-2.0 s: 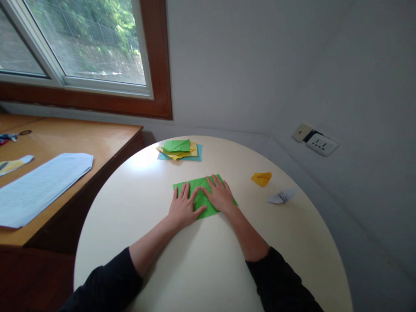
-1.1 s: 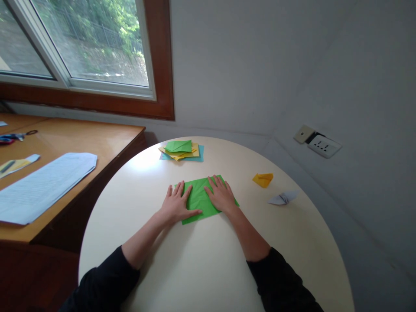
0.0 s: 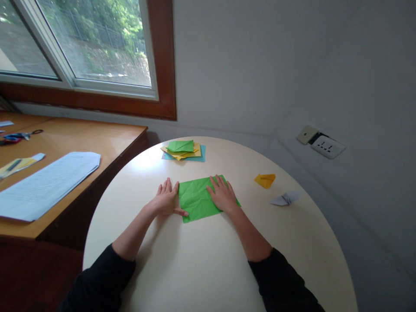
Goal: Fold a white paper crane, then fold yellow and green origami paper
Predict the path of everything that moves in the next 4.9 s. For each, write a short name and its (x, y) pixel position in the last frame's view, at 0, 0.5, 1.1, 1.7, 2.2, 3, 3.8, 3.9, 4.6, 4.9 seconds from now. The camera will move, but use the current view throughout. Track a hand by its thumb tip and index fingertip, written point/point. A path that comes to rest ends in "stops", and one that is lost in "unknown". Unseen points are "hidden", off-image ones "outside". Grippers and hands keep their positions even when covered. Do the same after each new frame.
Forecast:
creased green paper sheet: (207, 198) (207, 197) (204, 195) (194, 188) (191, 186) (188, 187) (158, 157) (156, 156) (158, 154) (163, 154)
left hand: (187, 215)/(176, 182) (179, 182)/(178, 185) (180, 186)/(178, 190) (174, 178)/(172, 183) (171, 175)/(168, 180) (173, 178)/(171, 181) (145, 170)/(145, 169) (143, 171)/(144, 170) (149, 171)/(147, 163) (156, 170)/(152, 163)

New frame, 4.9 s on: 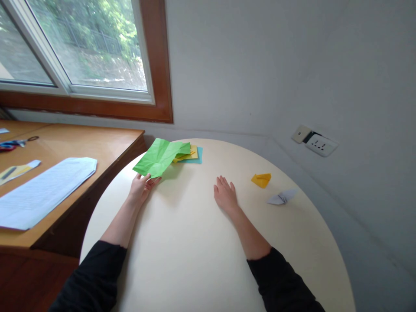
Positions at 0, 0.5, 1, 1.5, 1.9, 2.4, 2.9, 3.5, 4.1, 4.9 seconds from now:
creased green paper sheet: (159, 157) (170, 149) (172, 151) (176, 153) (176, 152) (177, 153) (178, 153) (179, 157) stops
folded yellow origami piece: (262, 180) (262, 180) (262, 180) (262, 180) (262, 180) (262, 180) (262, 180) (262, 180) (259, 175) (210, 170)
left hand: (153, 173)/(149, 166) (163, 163)/(160, 160) (164, 159)/(161, 158) (164, 161)/(159, 157) (162, 160)/(161, 158) (164, 162)/(163, 163) (163, 161)/(162, 162) (156, 161)/(155, 161) (156, 161)/(156, 162) (196, 172)/(201, 173)

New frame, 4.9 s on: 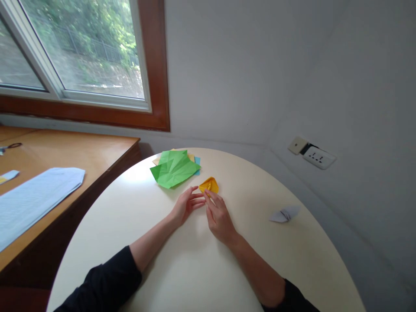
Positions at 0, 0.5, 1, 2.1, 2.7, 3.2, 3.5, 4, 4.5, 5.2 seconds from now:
folded yellow origami piece: (209, 186) (201, 191) (204, 199) stops
left hand: (194, 187)/(199, 187) (199, 192)/(198, 191) (204, 197)/(206, 200) (203, 200)/(208, 197) (203, 195)/(206, 192) (202, 195)/(205, 191) (201, 195)/(204, 188) (201, 195)/(205, 190) stops
right hand: (210, 207)/(201, 191) (206, 213)/(199, 213) (213, 201)/(213, 188) (220, 195)/(217, 195) (214, 203)/(212, 198) (204, 210)/(202, 208) (204, 208)/(202, 208) (203, 210)/(203, 210) (204, 209)/(201, 210) (203, 209)/(200, 208)

